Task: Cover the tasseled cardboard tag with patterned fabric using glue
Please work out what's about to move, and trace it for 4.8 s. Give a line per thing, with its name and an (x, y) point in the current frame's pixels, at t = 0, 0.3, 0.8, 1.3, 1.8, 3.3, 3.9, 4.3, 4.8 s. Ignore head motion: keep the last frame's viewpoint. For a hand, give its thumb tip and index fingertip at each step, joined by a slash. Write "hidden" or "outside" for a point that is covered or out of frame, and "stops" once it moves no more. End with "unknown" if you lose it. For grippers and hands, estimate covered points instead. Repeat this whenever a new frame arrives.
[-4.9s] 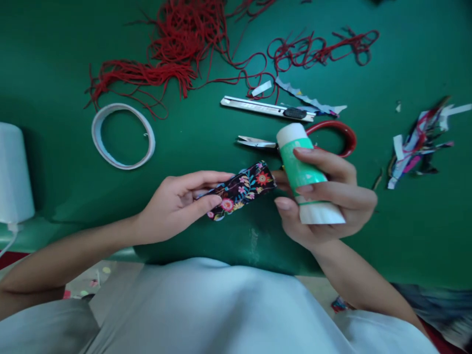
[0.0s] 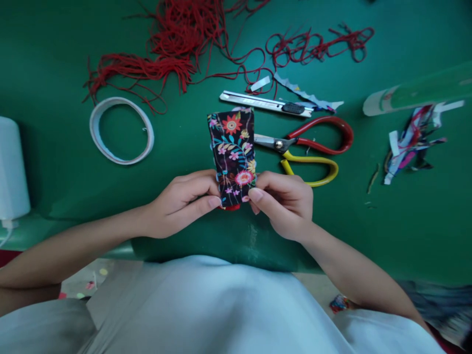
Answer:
fabric-covered tag with red tassel: (234, 158) (232, 161) (240, 165) (239, 163) (235, 165) (229, 208) (234, 215) (248, 191) (242, 193)
left hand: (222, 199)/(216, 209) (223, 200)/(214, 208) (221, 201)/(217, 210) (221, 203)/(219, 214) (217, 197)/(215, 211) (226, 208)/(214, 218) (230, 206)/(215, 209) (263, 190)/(223, 188) (251, 180)/(232, 181)
right hand: (247, 189)/(253, 205) (244, 191)/(257, 210) (236, 202)/(264, 214) (240, 200)/(261, 214) (238, 203)/(260, 216) (233, 210)/(252, 226) (241, 204)/(249, 214) (253, 174)/(276, 192) (247, 177)/(265, 190)

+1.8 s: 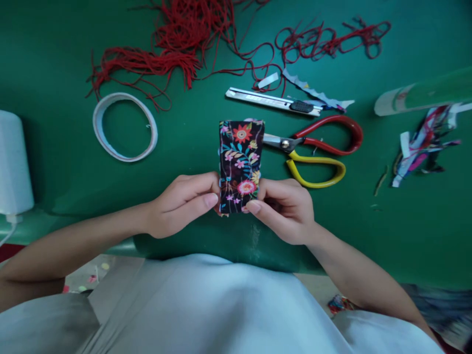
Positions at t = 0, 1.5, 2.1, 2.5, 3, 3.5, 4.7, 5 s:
fabric-covered tag with red tassel: (240, 165) (233, 208) (238, 215) (254, 192) (247, 194) (233, 195) (249, 125) (260, 157)
left hand: (222, 197)/(219, 211) (230, 208)/(217, 218) (235, 206)/(219, 209) (269, 191)/(227, 188) (257, 180)/(236, 181) (258, 178)/(222, 180) (245, 149)/(240, 162) (259, 186)/(257, 197)
right hand: (243, 204)/(264, 217) (238, 211)/(256, 227) (246, 205)/(253, 215) (260, 175)/(282, 193) (253, 177)/(270, 191) (244, 167)/(260, 181) (300, 153)/(262, 148) (264, 160)/(255, 167)

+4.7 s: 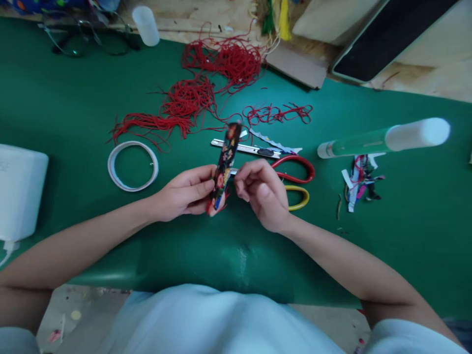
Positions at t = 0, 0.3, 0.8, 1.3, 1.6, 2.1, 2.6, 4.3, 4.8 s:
fabric-covered tag with red tassel: (225, 168) (235, 189) (232, 193) (229, 183) (222, 196) (224, 201) (223, 204) (216, 183) (213, 177)
green and white glue bottle: (380, 141) (380, 141) (380, 141) (380, 141) (380, 141) (380, 141) (380, 141) (363, 162) (262, 203)
left hand: (222, 184)/(221, 193) (236, 211)/(237, 221) (226, 199)/(215, 216) (224, 191)/(220, 209) (225, 190)/(222, 202) (226, 195)/(215, 213) (221, 195)/(218, 218) (233, 198)/(223, 180) (228, 190)/(223, 179)
right hand: (257, 189)/(236, 183) (236, 192)/(232, 196) (233, 199)/(233, 205) (231, 202)/(232, 212) (226, 212)/(222, 218) (228, 203)/(240, 215) (237, 195)/(241, 211) (324, 167)/(333, 152) (259, 212)/(265, 193)

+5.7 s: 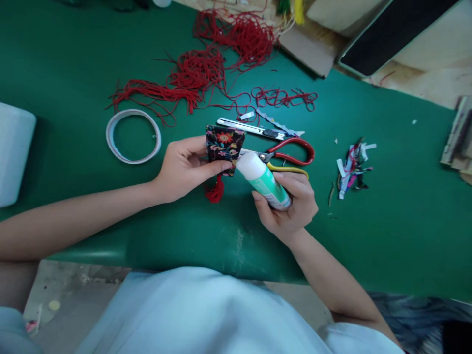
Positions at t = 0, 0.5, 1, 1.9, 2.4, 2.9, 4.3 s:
fabric-covered tag with red tassel: (223, 151) (225, 149) (227, 150) (232, 154) (233, 154) (232, 153) (217, 154)
green and white glue bottle: (264, 181) (268, 179) (275, 178) (269, 180) (271, 183) (269, 189) (287, 172)
left hand: (234, 166)/(232, 155) (235, 162)/(232, 153) (232, 161)/(229, 144) (234, 169)/(237, 152) (235, 165)/(237, 150) (235, 161)/(236, 148) (237, 186)/(226, 145)
right hand: (253, 192)/(272, 175) (252, 189)/(277, 173) (260, 188)/(287, 176) (270, 183)/(275, 188) (271, 188)/(277, 196) (272, 192)/(275, 198) (275, 178)/(297, 175)

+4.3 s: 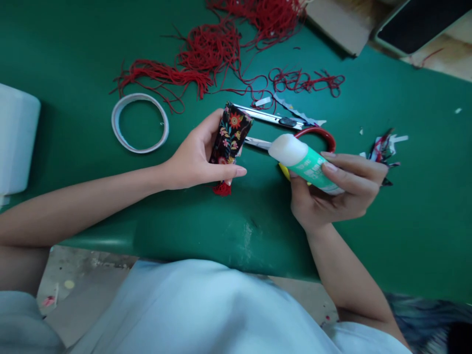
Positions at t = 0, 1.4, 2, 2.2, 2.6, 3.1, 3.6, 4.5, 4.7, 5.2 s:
fabric-covered tag with red tassel: (229, 143) (250, 192) (249, 191) (248, 188) (245, 185) stops
green and white glue bottle: (308, 164) (284, 192) (282, 192) (287, 192) (290, 201) (296, 197) (289, 200) (290, 199) (301, 194) (295, 195)
left hand: (251, 178)/(239, 133) (257, 204)/(257, 178) (254, 203)/(259, 179) (253, 202)/(260, 176) (257, 201)/(257, 171) (256, 201)/(257, 172) (254, 201)/(256, 177) (257, 199)/(257, 170) (258, 196)/(254, 167) (256, 197)/(258, 170)
right hand: (291, 171)/(318, 168) (267, 207)/(261, 188) (254, 205)/(254, 194) (250, 198)/(256, 199) (247, 197)/(258, 205) (252, 200)/(262, 199) (246, 197)/(258, 200) (246, 195)/(257, 198) (258, 193)/(261, 195) (248, 198)/(258, 199)

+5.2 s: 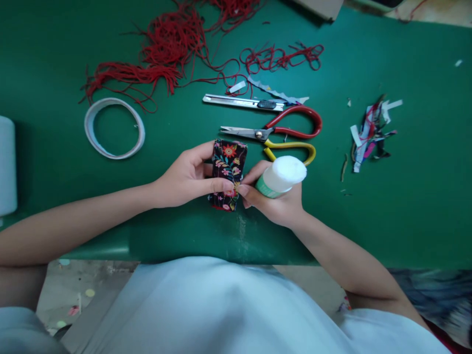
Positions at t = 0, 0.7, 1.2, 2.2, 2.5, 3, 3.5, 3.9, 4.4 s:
fabric-covered tag with red tassel: (227, 175) (223, 167) (220, 165) (220, 142) (220, 143) (230, 156) (226, 151) (221, 137) (227, 137)
green and white glue bottle: (277, 180) (269, 182) (267, 182) (279, 172) (267, 181) (268, 172) (280, 171) (259, 176) (257, 174)
left hand: (237, 188)/(237, 160) (235, 178)/(233, 150) (228, 170)/(226, 151) (230, 167)/(228, 148) (235, 172)/(228, 152) (238, 188)/(235, 168) (234, 178)/(234, 159) (226, 169)/(227, 158) (226, 168)/(227, 157)
right hand: (232, 190)/(242, 189) (229, 189)/(240, 184) (232, 184)/(244, 190) (248, 180)/(253, 176) (242, 182)/(257, 176) (239, 177)/(246, 174) (244, 178)/(249, 176) (244, 182)/(249, 162) (246, 176)/(252, 155)

